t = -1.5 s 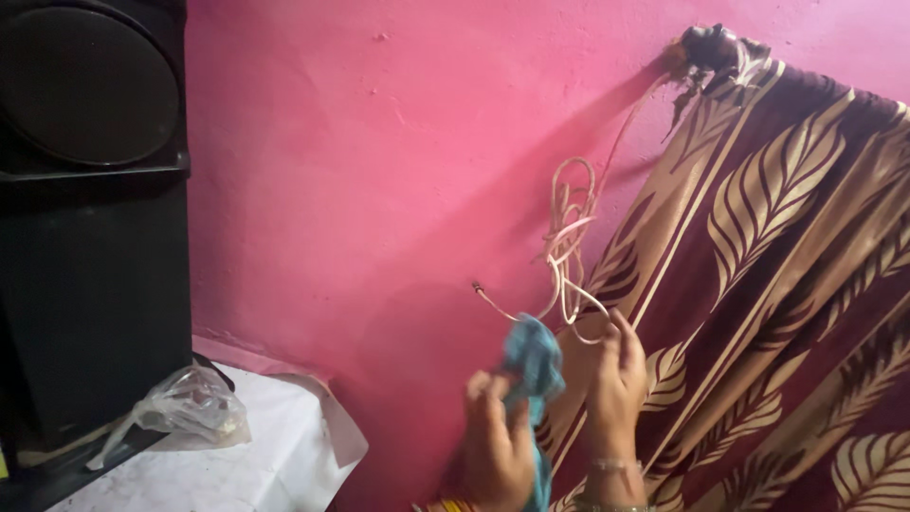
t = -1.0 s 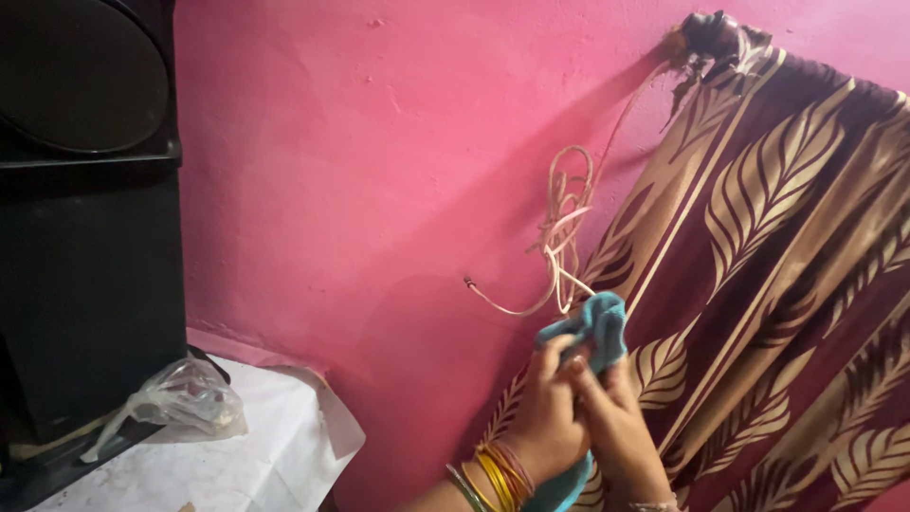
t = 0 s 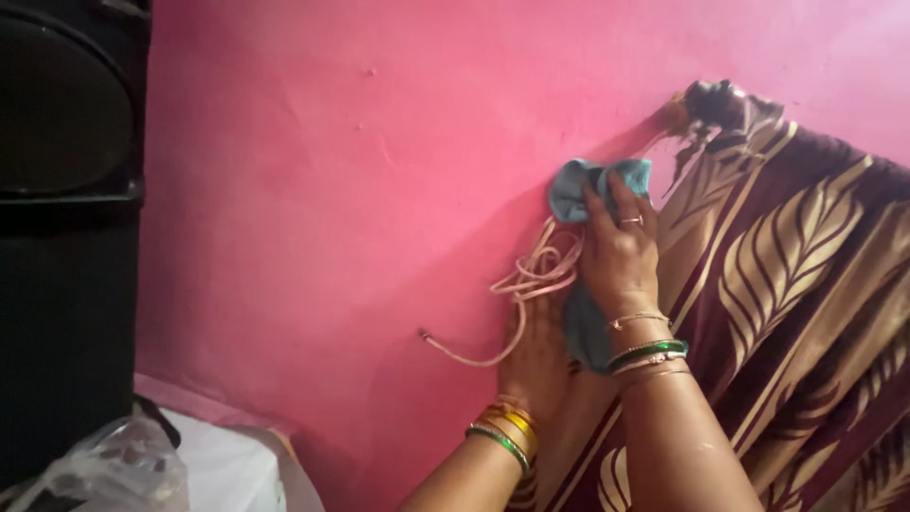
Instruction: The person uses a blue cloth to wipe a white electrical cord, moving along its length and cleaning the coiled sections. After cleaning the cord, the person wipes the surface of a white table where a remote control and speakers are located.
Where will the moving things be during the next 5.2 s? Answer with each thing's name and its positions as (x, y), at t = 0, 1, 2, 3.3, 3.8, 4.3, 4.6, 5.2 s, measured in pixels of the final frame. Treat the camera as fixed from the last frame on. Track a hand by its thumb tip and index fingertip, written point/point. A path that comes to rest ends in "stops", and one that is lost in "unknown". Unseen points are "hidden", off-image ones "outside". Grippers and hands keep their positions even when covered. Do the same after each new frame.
blue cloth: (586, 213) (607, 308) (622, 282) (502, 486) (476, 358) (366, 355) (377, 350) (422, 322)
coiled white electrical cord: (545, 267) (550, 268) (551, 269) (548, 289) (560, 284) (561, 284) (567, 285) (575, 282)
left hand: (565, 353)/(555, 300) (549, 326)/(556, 275) (547, 328)/(557, 284) (477, 402)/(508, 417) (465, 336)/(461, 309) (505, 282)/(504, 283) (517, 287)/(511, 291) (537, 274)/(532, 276)
right hand: (593, 223)/(585, 185) (626, 224)/(607, 190) (655, 189)/(646, 182) (576, 316)/(595, 303) (532, 301)/(597, 272) (537, 321)/(591, 278) (540, 323)/(591, 284) (540, 311)/(583, 264)

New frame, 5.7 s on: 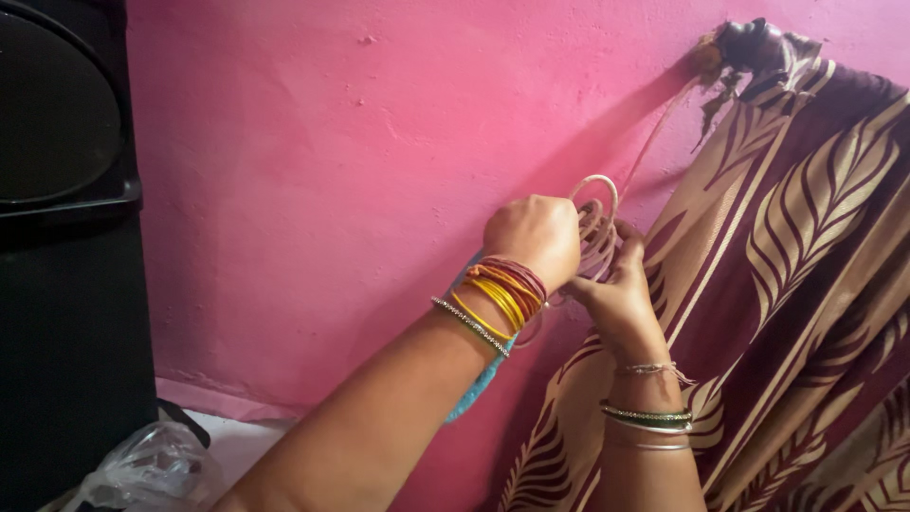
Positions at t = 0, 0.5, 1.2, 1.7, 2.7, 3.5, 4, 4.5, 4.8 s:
blue cloth: (476, 384) (490, 291) (506, 379) (552, 262) (523, 336) (353, 494) outside hidden hidden
coiled white electrical cord: (594, 235) (607, 215) (588, 239) (569, 214) (572, 307) stops
left hand: (563, 235)/(556, 236) (583, 219)/(577, 212) (563, 255)/(529, 235) (559, 305)/(562, 272) (530, 359)/(529, 344) (308, 482)/(275, 455) unknown
right hand: (557, 274)/(605, 218) (570, 257)/(600, 214) (561, 260)/(621, 229) (569, 299)/(586, 274) (572, 349)/(572, 328) (377, 449)/(384, 416) outside outside outside

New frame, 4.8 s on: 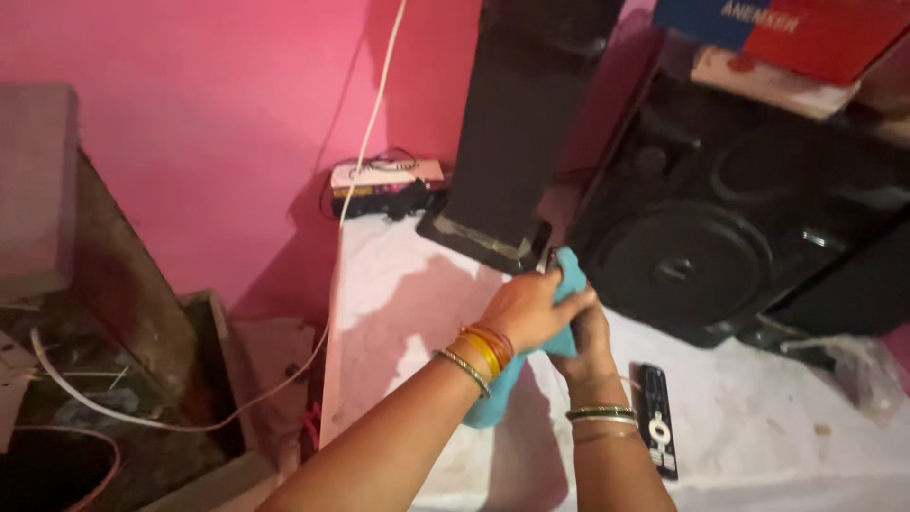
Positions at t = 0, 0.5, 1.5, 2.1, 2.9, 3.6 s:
blue cloth: (533, 348) (463, 332) (462, 365) (451, 363) outside outside
black remote with colored buttons: (557, 292) (583, 304) (576, 353) (578, 344) outside outside
left hand: (583, 304)/(557, 289) (562, 321)/(566, 313) (551, 382)/(554, 362) (568, 401)/(546, 376) outside outside
right hand: (583, 288)/(555, 280) (606, 293)/(574, 287) (602, 376)/(570, 357) (594, 358)/(563, 344) outside outside

